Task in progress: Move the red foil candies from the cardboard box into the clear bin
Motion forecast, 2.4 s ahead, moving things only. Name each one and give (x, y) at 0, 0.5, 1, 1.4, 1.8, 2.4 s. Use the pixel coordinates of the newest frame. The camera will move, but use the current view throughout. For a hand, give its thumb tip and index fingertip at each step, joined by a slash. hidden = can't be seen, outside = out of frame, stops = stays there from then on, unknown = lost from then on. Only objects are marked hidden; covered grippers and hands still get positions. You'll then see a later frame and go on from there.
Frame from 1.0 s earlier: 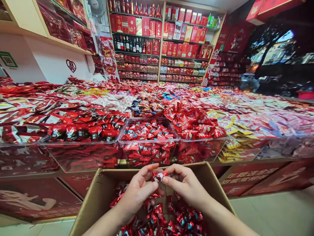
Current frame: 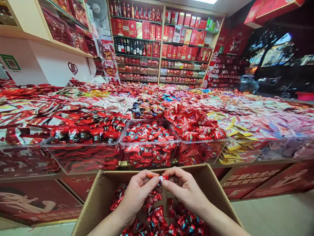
red foil candy: (162, 178) (162, 180) (162, 180) (161, 134) hidden hidden
left hand: (159, 178)/(160, 181) (159, 177)/(159, 181) (160, 177)/(160, 180) (154, 173)/(156, 175) (156, 178)/(156, 179) (148, 171)/(159, 175)
right hand: (164, 182)/(164, 180) (163, 183)/(163, 180) (162, 183)/(162, 181) (165, 141)/(164, 136) (153, 136)/(149, 139) (154, 203)/(152, 196)

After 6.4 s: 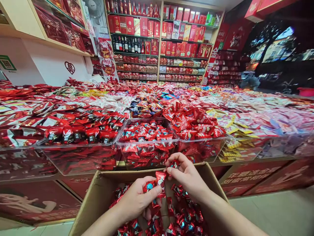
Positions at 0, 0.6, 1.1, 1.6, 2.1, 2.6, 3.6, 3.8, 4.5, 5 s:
red foil candy with blue spot: (149, 187) (146, 183) (138, 175) (138, 176) (146, 181) (142, 182) (136, 179) (136, 179) (139, 177) (136, 173)
red foil candy with blue spot: hidden (153, 198) (148, 191) (148, 190) (157, 191) (153, 195) (146, 191) (146, 189) (155, 178) (154, 175)
left hand: (162, 186)/(163, 185) (158, 181)/(158, 186) (147, 170)/(152, 179) (147, 171)/(151, 179) (158, 180)/(159, 172) (155, 178)/(155, 182) (148, 173)/(149, 180) (147, 172)/(148, 177) (152, 174)/(150, 172) (147, 169)/(146, 169)
right hand: (168, 169)/(170, 161) (166, 171)/(163, 169) (165, 154)/(161, 152) (152, 124)/(155, 124) (159, 170)/(157, 163) (161, 170)/(162, 170) unknown

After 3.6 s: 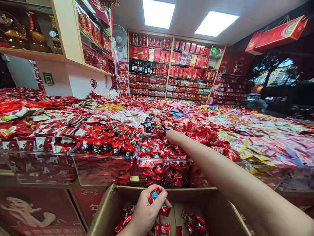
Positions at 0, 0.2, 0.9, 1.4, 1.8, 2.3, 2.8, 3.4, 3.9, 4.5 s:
red foil candy with blue spot: (155, 195) (154, 194) (159, 193) (156, 188) (153, 188) (151, 179) (160, 187) (170, 198) (175, 197) (176, 198)
red foil candy with blue spot: (165, 210) (165, 208) (175, 196) (174, 192) (173, 192) (166, 170) hidden hidden hidden hidden
left hand: (167, 190)/(167, 198) (166, 189)/(166, 195) (172, 191)/(169, 189) (167, 186)/(165, 185) (170, 191)/(162, 185) (156, 180)/(159, 180) (156, 180)/(160, 182) (176, 204)/(170, 182) (176, 204)/(175, 193) (176, 201)/(175, 187)

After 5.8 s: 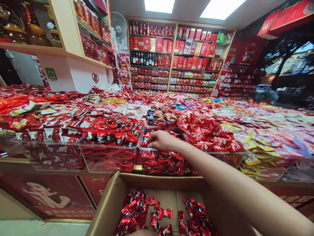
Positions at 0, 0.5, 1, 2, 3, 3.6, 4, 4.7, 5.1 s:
red foil candy with blue spot: hidden hidden hidden (174, 195) (178, 184) (176, 186) (171, 139) hidden hidden
red foil candy: hidden hidden hidden hidden (167, 185) (161, 189) (154, 179) (155, 184) (156, 181)
right hand: (151, 144)/(149, 143) outside/(174, 226) outside (182, 190)/(178, 174) (184, 185)/(185, 191) (179, 196)/(174, 180) (173, 146)/(165, 136) (142, 133)/(143, 132) (157, 162)/(154, 164)

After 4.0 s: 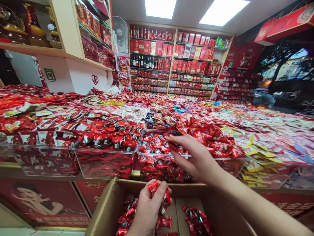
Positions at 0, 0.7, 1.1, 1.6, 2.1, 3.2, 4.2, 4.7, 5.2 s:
red foil candy: (153, 187) (155, 192) (156, 189) (175, 186) (175, 185) (173, 189) hidden hidden hidden
red foil candy: hidden hidden hidden hidden hidden (158, 202) (164, 199) (175, 197) (177, 194)
left hand: (167, 182)/(168, 190) (167, 186)/(165, 196) (168, 192)/(164, 179) (174, 190)/(178, 188) (169, 186)/(170, 181) (169, 194)/(170, 184) (162, 186)/(165, 186) (170, 190)/(173, 183) (176, 191)/(179, 189)
right hand: (174, 153)/(166, 142) (142, 137)/(142, 135) (157, 169)/(154, 171) (181, 186)/(183, 186) (182, 192)/(181, 183) (178, 196)/(175, 178) (149, 131)/(150, 130) (175, 211)/(168, 196) (180, 197)/(178, 212)

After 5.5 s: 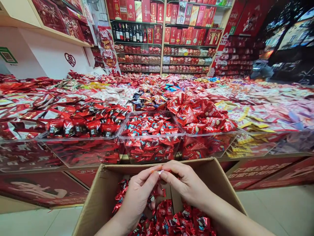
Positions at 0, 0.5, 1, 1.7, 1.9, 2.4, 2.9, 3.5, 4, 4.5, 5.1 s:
red foil candy: (160, 172) (158, 172) (156, 168) (157, 169) (157, 169) hidden hidden hidden hidden hidden hidden
red foil candy with blue spot: hidden hidden hidden hidden hidden hidden hidden (155, 182) (164, 178) (159, 182) (160, 174)
left hand: (159, 172)/(163, 167) (161, 176)/(160, 165) (156, 173)/(157, 170) (154, 169)/(156, 170) (154, 169)/(156, 170) (157, 171)/(156, 177) (158, 174)/(157, 180) (155, 173)/(162, 178) (165, 179)/(166, 174) (159, 175)/(160, 175) (155, 172)/(159, 167)
right hand: (163, 175)/(159, 179) (165, 170)/(164, 170) (162, 182)/(155, 174) (166, 180)/(159, 176) (166, 179)/(159, 175) (162, 124)/(159, 127) (163, 119)/(160, 123) (157, 213)/(152, 191) (163, 181)/(164, 182) (161, 180)/(163, 185) (164, 170)/(166, 178)

